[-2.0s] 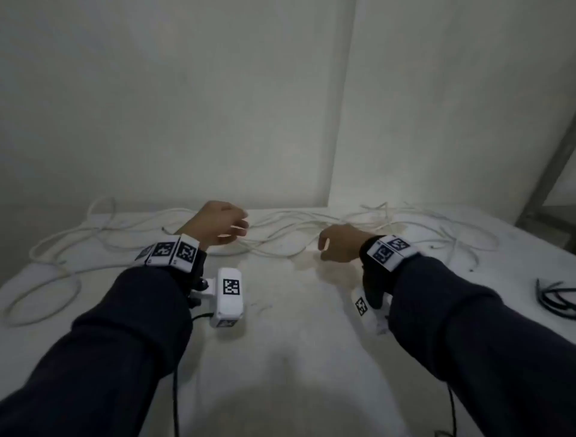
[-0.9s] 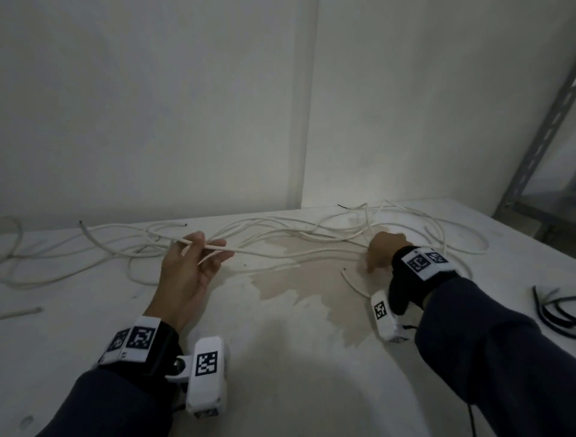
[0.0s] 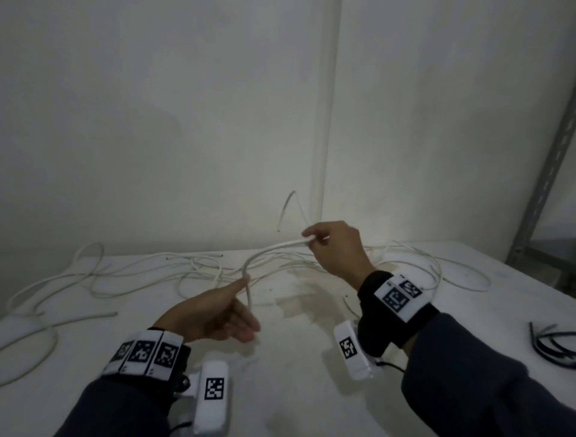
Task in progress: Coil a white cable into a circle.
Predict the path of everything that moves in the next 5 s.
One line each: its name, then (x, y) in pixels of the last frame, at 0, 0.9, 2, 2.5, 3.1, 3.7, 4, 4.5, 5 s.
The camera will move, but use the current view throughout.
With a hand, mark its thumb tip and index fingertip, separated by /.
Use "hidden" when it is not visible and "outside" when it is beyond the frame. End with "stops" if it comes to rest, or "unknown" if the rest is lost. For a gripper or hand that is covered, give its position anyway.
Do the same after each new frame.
white cable: (265, 250) (253, 370) (193, 333) (210, 307) (235, 298) (232, 303) (234, 311) (241, 296) (251, 312)
left hand: (251, 275)/(258, 333) (212, 312)/(217, 319) (257, 316)/(266, 348) (216, 312)/(216, 285) (253, 318)/(257, 300) (247, 304)/(251, 300) (251, 302)/(258, 306) (261, 296)/(261, 306) (225, 282)/(235, 296)
right hand: (308, 237)/(303, 234) (336, 291)/(333, 286) (322, 290)/(321, 291) (276, 293)/(285, 296) (253, 306)/(261, 297) (249, 328)/(255, 319) (256, 337)/(258, 331) (268, 284)/(265, 296) (302, 282)/(295, 292)

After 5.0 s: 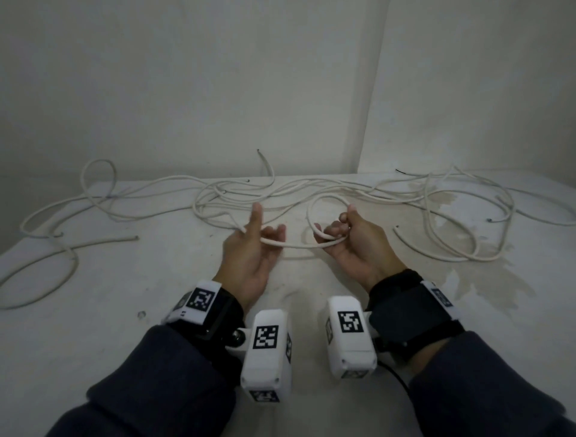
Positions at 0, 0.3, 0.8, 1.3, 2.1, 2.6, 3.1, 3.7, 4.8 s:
white cable: (288, 239) (296, 240) (300, 241) (295, 242) (309, 218) (310, 222) (307, 239) (302, 254) (292, 227)
left hand: (256, 203)/(268, 220) (250, 206)/(254, 212) (289, 213)/(300, 213) (296, 215)/(303, 219) (282, 201)/(291, 240) (295, 230)/(290, 207) (290, 215)/(307, 225) (308, 209)/(301, 237) (283, 181)/(281, 216)
right hand: (349, 206)/(342, 217) (328, 210)/(326, 217) (305, 226)/(295, 232) (300, 236)/(299, 206) (330, 190)/(331, 206) (336, 200)/(318, 209) (314, 215)/(315, 233) (302, 229)/(305, 218) (303, 203)/(302, 220)

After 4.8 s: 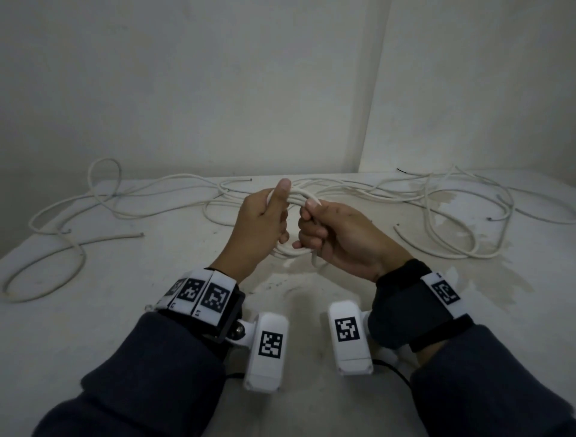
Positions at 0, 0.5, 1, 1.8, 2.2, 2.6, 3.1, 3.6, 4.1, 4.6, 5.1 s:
white cable: (294, 223) (299, 201) (307, 210) (309, 225) (306, 232) (306, 242) (346, 203) (310, 233) (302, 247) (302, 248) (305, 258)
left hand: (286, 179)/(284, 213) (314, 232)/(320, 253) (292, 221)/(299, 199) (284, 207)/(299, 208) (293, 198)/(298, 218) (288, 213)/(300, 222) (286, 216)/(296, 225) (272, 191)/(293, 198) (291, 201)/(293, 224) (293, 202)/(288, 227) (319, 221)/(308, 244)
right hand: (306, 201)/(305, 216) (326, 181)/(324, 196) (334, 199)/(328, 209) (318, 211)/(319, 224) (302, 221)/(299, 200) (313, 224)/(301, 226) (354, 212)/(357, 201) (322, 216)/(309, 219) (310, 220)/(310, 219) (307, 222)/(311, 223) (314, 210)/(309, 216)

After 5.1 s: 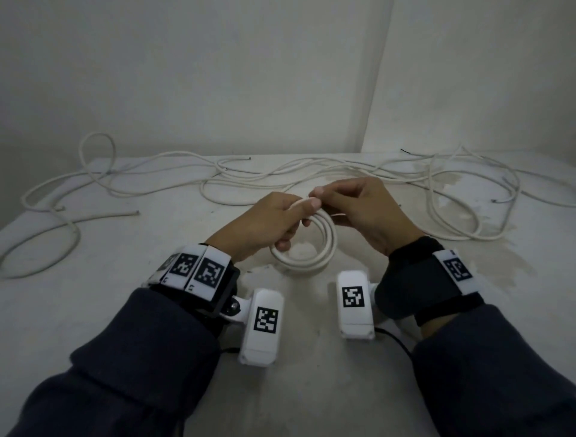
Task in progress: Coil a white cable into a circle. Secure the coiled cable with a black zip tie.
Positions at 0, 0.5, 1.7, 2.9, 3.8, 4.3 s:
white cable: (304, 237) (301, 226) (417, 239) (522, 252) (298, 238) (284, 239)
black zip tie: hidden hidden hidden outside (321, 203) (308, 208)
left hand: (319, 199)/(307, 223) (306, 185)/(305, 212) (421, 189)/(417, 219) (520, 210)/(525, 232) (293, 197)/(296, 219) (272, 204)/(282, 221)
right hand: (314, 188)/(309, 194) (322, 185)/(324, 191) (418, 221)/(416, 217) outside (311, 204)/(318, 198) (304, 196)/(304, 201)

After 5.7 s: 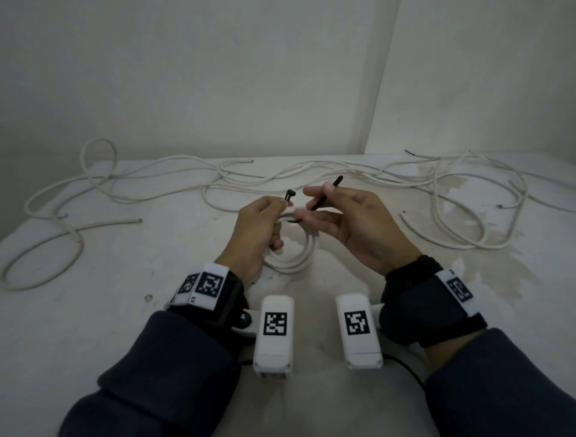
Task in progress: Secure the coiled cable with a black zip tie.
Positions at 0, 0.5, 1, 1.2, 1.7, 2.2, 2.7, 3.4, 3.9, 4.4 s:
white cable: (291, 241) (301, 245) (301, 244) (301, 244) (303, 245) (306, 247) (302, 245) (307, 250) (317, 261) (320, 269)
black zip tie: (315, 204) (309, 214) (311, 212) (311, 213) (314, 214) (318, 214) (311, 209) (316, 209) (327, 223) (338, 214)
left hand: (284, 201)/(293, 207) (303, 198)/(308, 208) (305, 196)/(308, 206) (304, 199)/(309, 208) (313, 194)/(313, 210) (309, 201)/(316, 212) (306, 200)/(310, 209) (307, 199)/(310, 214) (321, 207)/(315, 227) (326, 214)/(322, 237)
right hand: (324, 186)/(306, 194) (309, 200)/(306, 184) (310, 199)/(304, 185) (307, 203)/(303, 189) (313, 198)/(312, 191) (317, 191)/(313, 194) (310, 205)/(312, 188) (315, 207)/(316, 196) (326, 200)/(328, 200) (350, 186)/(360, 185)

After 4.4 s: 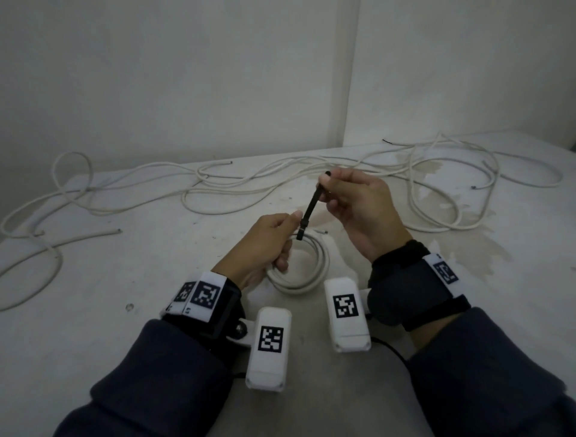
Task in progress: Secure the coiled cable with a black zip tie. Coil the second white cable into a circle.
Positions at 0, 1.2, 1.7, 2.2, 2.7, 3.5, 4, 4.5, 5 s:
white cable: (298, 263) (290, 266) (303, 268) (386, 238) (462, 207) (541, 184) (559, 187) stops
black zip tie: (311, 208) (306, 211) (325, 216) (423, 183) (483, 176) outside outside stops
white cable: (437, 196) (437, 196) (437, 196) (437, 196) (437, 196) (416, 193) (404, 145) (362, 215) (326, 224)
left hand: (300, 210)/(298, 232) (308, 214)/(295, 237) (324, 223)/(306, 239) (400, 191)/(384, 204) (465, 173)/(459, 187) (411, 194)/(404, 194) (398, 90)/(406, 69) (343, 172)/(347, 180) (266, 196)/(272, 190)
right hand: (319, 180)/(328, 178) (305, 212)/(304, 213) (316, 219)/(322, 220) (399, 185)/(402, 186) (467, 202)/(466, 194) (537, 181)/(548, 192) (496, 168)/(497, 178) (447, 201)/(425, 184) (449, 209)/(440, 197)

